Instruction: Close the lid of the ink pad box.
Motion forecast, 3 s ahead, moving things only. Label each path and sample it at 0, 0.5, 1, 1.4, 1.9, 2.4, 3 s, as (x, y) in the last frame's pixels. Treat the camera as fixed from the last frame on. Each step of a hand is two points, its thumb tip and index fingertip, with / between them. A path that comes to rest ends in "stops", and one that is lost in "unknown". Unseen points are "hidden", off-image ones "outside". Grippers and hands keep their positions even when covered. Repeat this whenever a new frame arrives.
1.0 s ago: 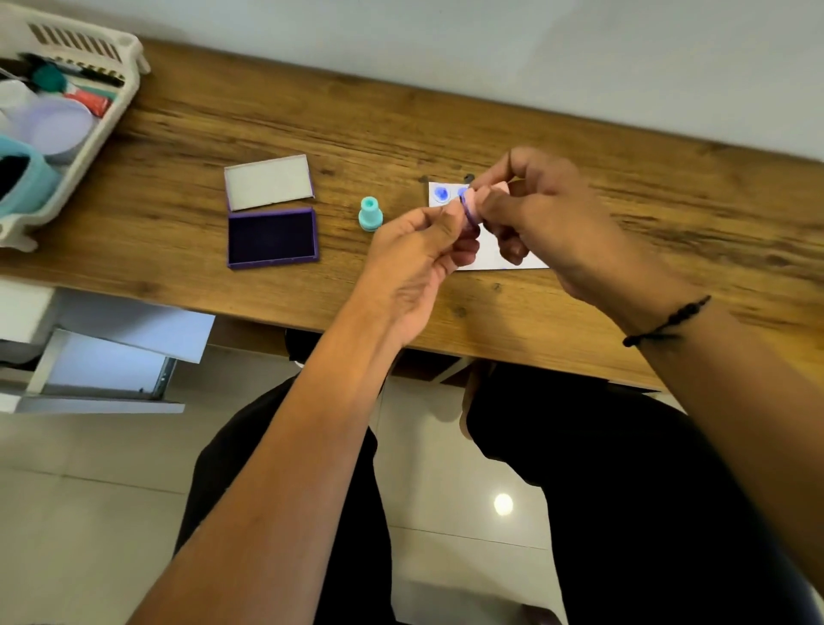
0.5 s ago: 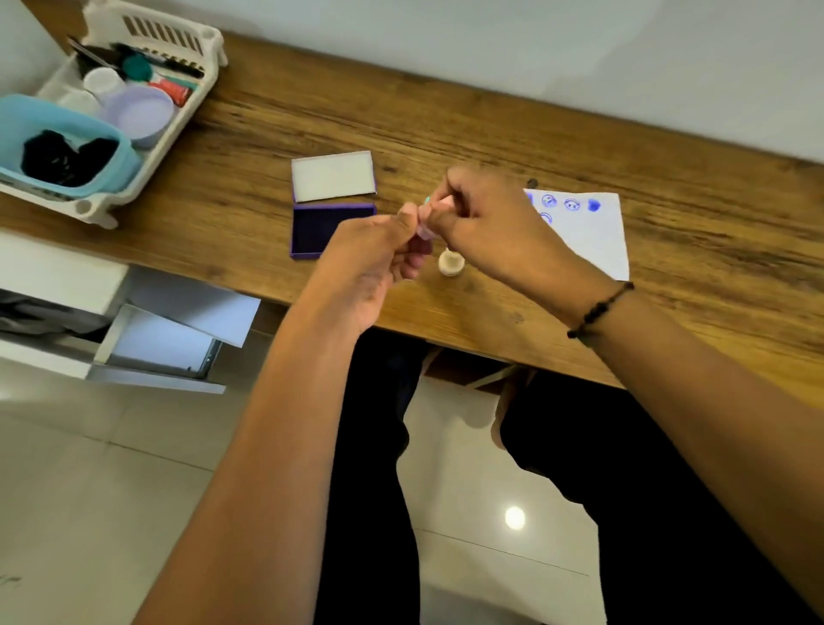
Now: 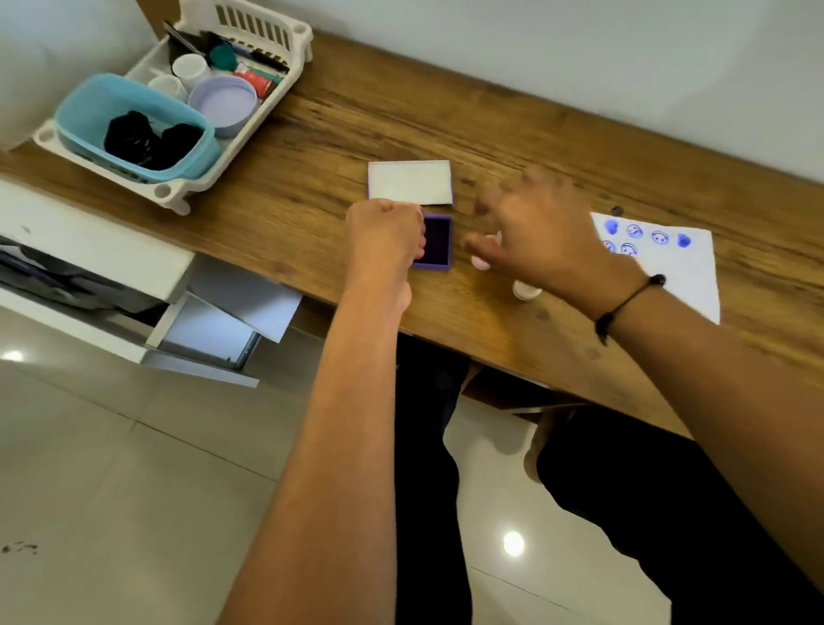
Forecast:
white ink pad lid: (411, 182) (410, 176) (400, 201) (400, 238) (396, 243) stops
left hand: (410, 215)/(426, 212) (364, 169)/(353, 161) (348, 188)/(344, 180) (364, 287)/(335, 174) (388, 274)/(367, 169) (387, 274)/(367, 170) (381, 270)/(363, 172)
right hand: (468, 225)/(483, 205) (454, 169)/(449, 163) (408, 210)/(408, 206) (403, 267)/(401, 214) (397, 275)/(405, 217) (387, 271)/(398, 209) (391, 264)/(398, 210)

